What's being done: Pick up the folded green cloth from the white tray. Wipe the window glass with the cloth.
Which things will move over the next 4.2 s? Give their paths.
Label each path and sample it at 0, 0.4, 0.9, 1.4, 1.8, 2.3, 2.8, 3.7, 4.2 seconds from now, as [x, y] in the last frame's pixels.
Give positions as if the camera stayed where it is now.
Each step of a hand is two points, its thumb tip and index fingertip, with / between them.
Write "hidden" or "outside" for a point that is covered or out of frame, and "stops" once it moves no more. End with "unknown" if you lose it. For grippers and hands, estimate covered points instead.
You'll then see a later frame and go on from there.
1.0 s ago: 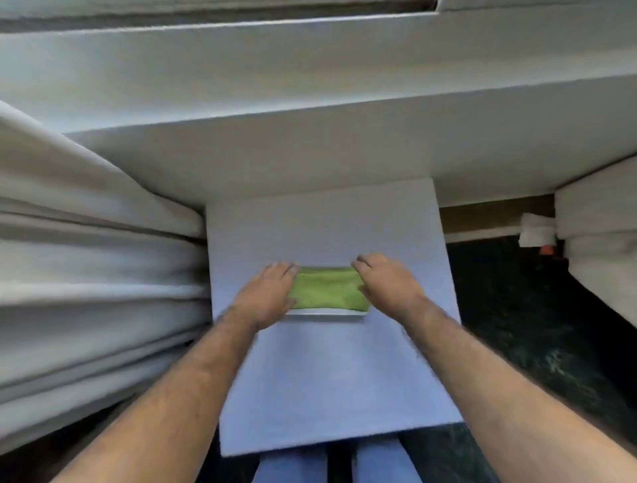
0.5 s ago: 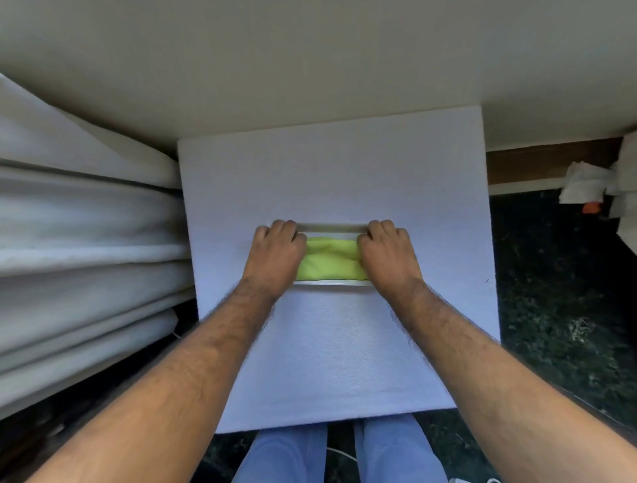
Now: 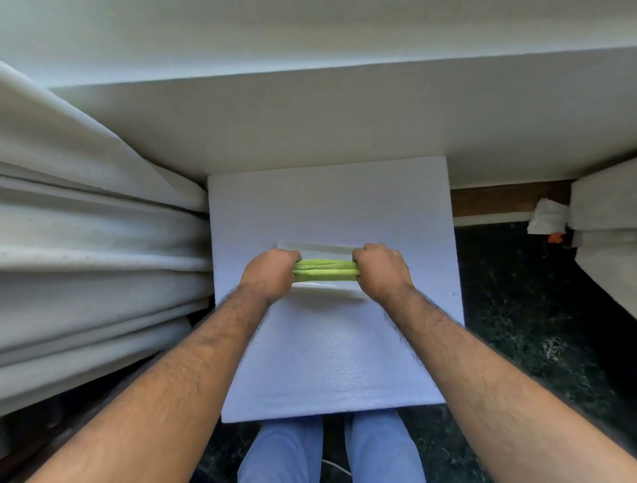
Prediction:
folded green cloth: [325, 270] [317, 188] hidden hidden hidden hidden hidden hidden hidden
left hand: [283, 273]/[296, 263] [250, 190]/[259, 187] unknown
right hand: [371, 270]/[359, 264] [379, 180]/[378, 174] unknown

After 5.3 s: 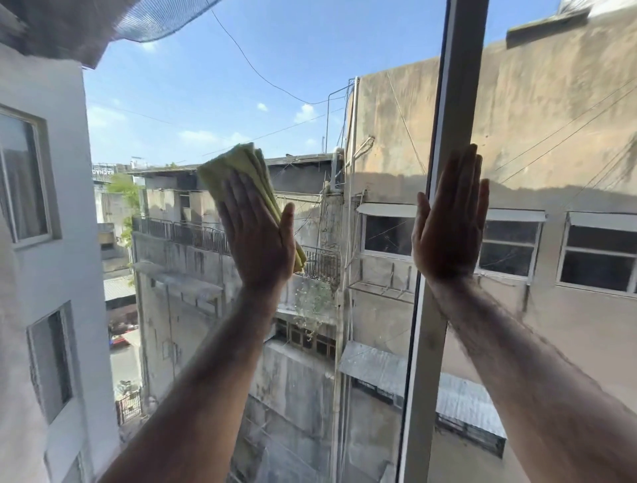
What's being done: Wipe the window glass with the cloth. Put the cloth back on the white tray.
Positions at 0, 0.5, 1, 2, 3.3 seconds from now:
folded green cloth: [251, 207] [223, 199] [319, 223] [338, 232] outside
left hand: [291, 202]/[244, 178] [254, 193]/[207, 174] [347, 220]/[321, 187] [311, 207]/[297, 199] outside
right hand: [432, 188]/[468, 153] [432, 188]/[469, 154] [433, 191]/[468, 156] [344, 254]/[367, 213] outside

